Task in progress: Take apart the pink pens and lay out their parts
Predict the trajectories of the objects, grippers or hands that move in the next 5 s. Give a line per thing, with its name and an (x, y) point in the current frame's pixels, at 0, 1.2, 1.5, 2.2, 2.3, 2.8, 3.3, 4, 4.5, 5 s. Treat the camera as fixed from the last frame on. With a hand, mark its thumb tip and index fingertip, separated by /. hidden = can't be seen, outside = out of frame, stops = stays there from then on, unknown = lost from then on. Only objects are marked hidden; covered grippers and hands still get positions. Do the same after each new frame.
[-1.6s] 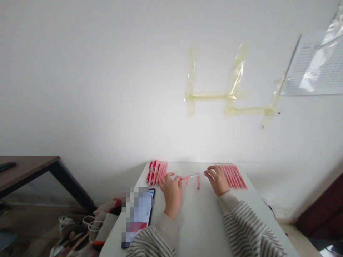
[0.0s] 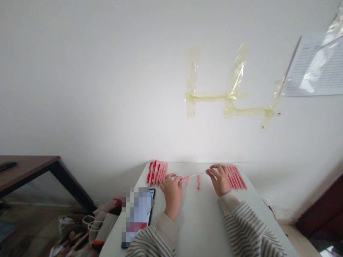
white ink refill: (197, 174) (199, 174) (199, 174) (195, 180) (195, 180) (194, 180) (185, 174) (185, 177) stops
left hand: (180, 182)/(182, 180) (177, 182)/(175, 181) (177, 182)/(176, 181) (187, 185)/(188, 182) (187, 185)/(188, 182) (186, 184)/(187, 184) (179, 182)/(181, 182) (180, 187)/(180, 182) (182, 189)/(182, 185) (183, 189)/(183, 188)
right hand: (208, 171)/(206, 171) (208, 172)/(207, 172) (208, 172)/(207, 171) (204, 175)/(203, 175) (205, 175)/(203, 176) (204, 175)/(202, 174) (206, 178)/(202, 171) stops

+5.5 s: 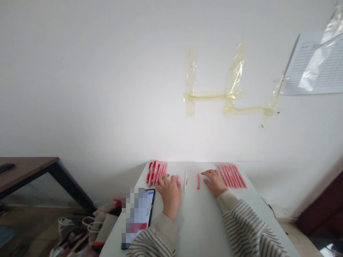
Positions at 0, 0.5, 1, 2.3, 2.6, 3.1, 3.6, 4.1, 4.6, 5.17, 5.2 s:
left hand: (177, 181)/(176, 179) (174, 182)/(175, 181) (175, 179)/(175, 180) (177, 180)/(175, 177) (184, 179)/(185, 173) (186, 180)/(186, 176) (183, 180)/(184, 179) stops

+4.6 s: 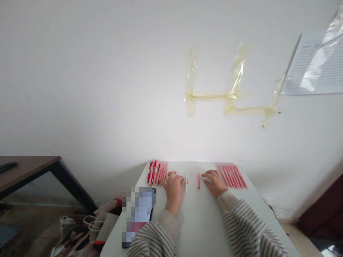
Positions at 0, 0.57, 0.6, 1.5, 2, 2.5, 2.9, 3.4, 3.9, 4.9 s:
left hand: (184, 181)/(184, 181) (182, 180)/(184, 180) (182, 180)/(184, 179) (179, 182)/(180, 182) (177, 184)/(178, 181) (179, 185)/(178, 180) (181, 189)/(181, 181) (176, 196)/(175, 188) (176, 196)/(175, 189) (179, 183)/(179, 179)
right hand: (205, 180)/(201, 176) (205, 180)/(201, 176) (205, 180)/(201, 176) (205, 180)/(201, 176) (205, 180)/(201, 177) (205, 180)/(201, 177) (206, 180)/(201, 177) (206, 181)/(202, 177) (205, 179)/(200, 173) (187, 175)/(185, 177)

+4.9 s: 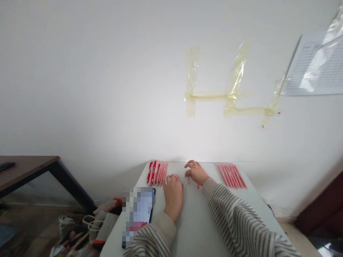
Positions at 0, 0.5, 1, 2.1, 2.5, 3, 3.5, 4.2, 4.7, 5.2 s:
white ink refill: (187, 181) (185, 182) (192, 176) (192, 179) (192, 180) (192, 179) (191, 180) (191, 181) (194, 176) (195, 176)
right hand: (186, 175)/(185, 177) (186, 176)/(185, 178) (198, 171)/(195, 171) (201, 177)/(199, 177) (201, 177)/(199, 177) (201, 177)/(199, 177) (199, 178)/(197, 179) (200, 179)/(197, 179) (203, 177)/(199, 176) (204, 177)/(200, 176)

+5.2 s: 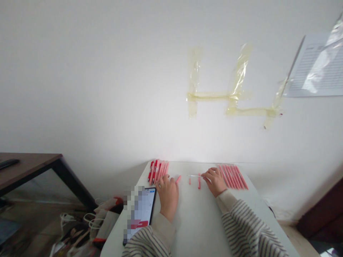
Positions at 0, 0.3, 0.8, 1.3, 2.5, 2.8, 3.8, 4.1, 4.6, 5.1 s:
white ink refill: (196, 176) (196, 176) (196, 175) (194, 178) (194, 180) (194, 181) (194, 179) (189, 173) (179, 174) (179, 174)
pink pen barrel: (178, 179) (182, 178) (182, 178) (184, 179) (187, 182) (189, 183) (187, 183) (182, 179) (177, 180) (177, 181)
left hand: (175, 182)/(175, 183) (176, 182)/(177, 181) (177, 182)/(178, 180) (177, 182)/(179, 180) (185, 184)/(185, 182) (185, 185)/(186, 183) (186, 182)/(186, 183) (179, 181)/(180, 182) (174, 181)/(174, 182) (175, 181)/(173, 180)
right hand: (205, 176)/(201, 176) (204, 176)/(201, 176) (205, 177)/(202, 176) (204, 176)/(200, 176) (199, 180)/(196, 180) (199, 180)/(195, 181) (199, 178)/(195, 176) (202, 176)/(199, 169) (203, 177)/(199, 171) (203, 177)/(199, 172)

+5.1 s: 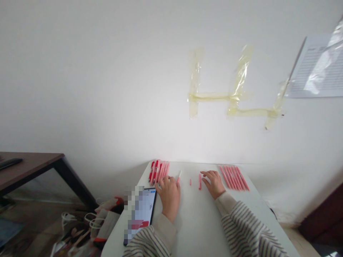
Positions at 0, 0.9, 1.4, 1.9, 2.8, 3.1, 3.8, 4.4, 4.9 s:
left hand: (176, 182)/(174, 181) (190, 184)/(189, 183) (190, 182)/(189, 183) (184, 180)/(184, 180) (183, 180)/(184, 180) (183, 180)/(184, 179) (187, 180)/(188, 180) (188, 181)/(189, 181) (189, 182)/(190, 182)
right hand: (204, 178)/(200, 173) (203, 178)/(199, 175) (200, 181)/(197, 177) (197, 184)/(192, 181) (194, 185)/(191, 186) (196, 182)/(192, 182) (199, 178)/(196, 178) stops

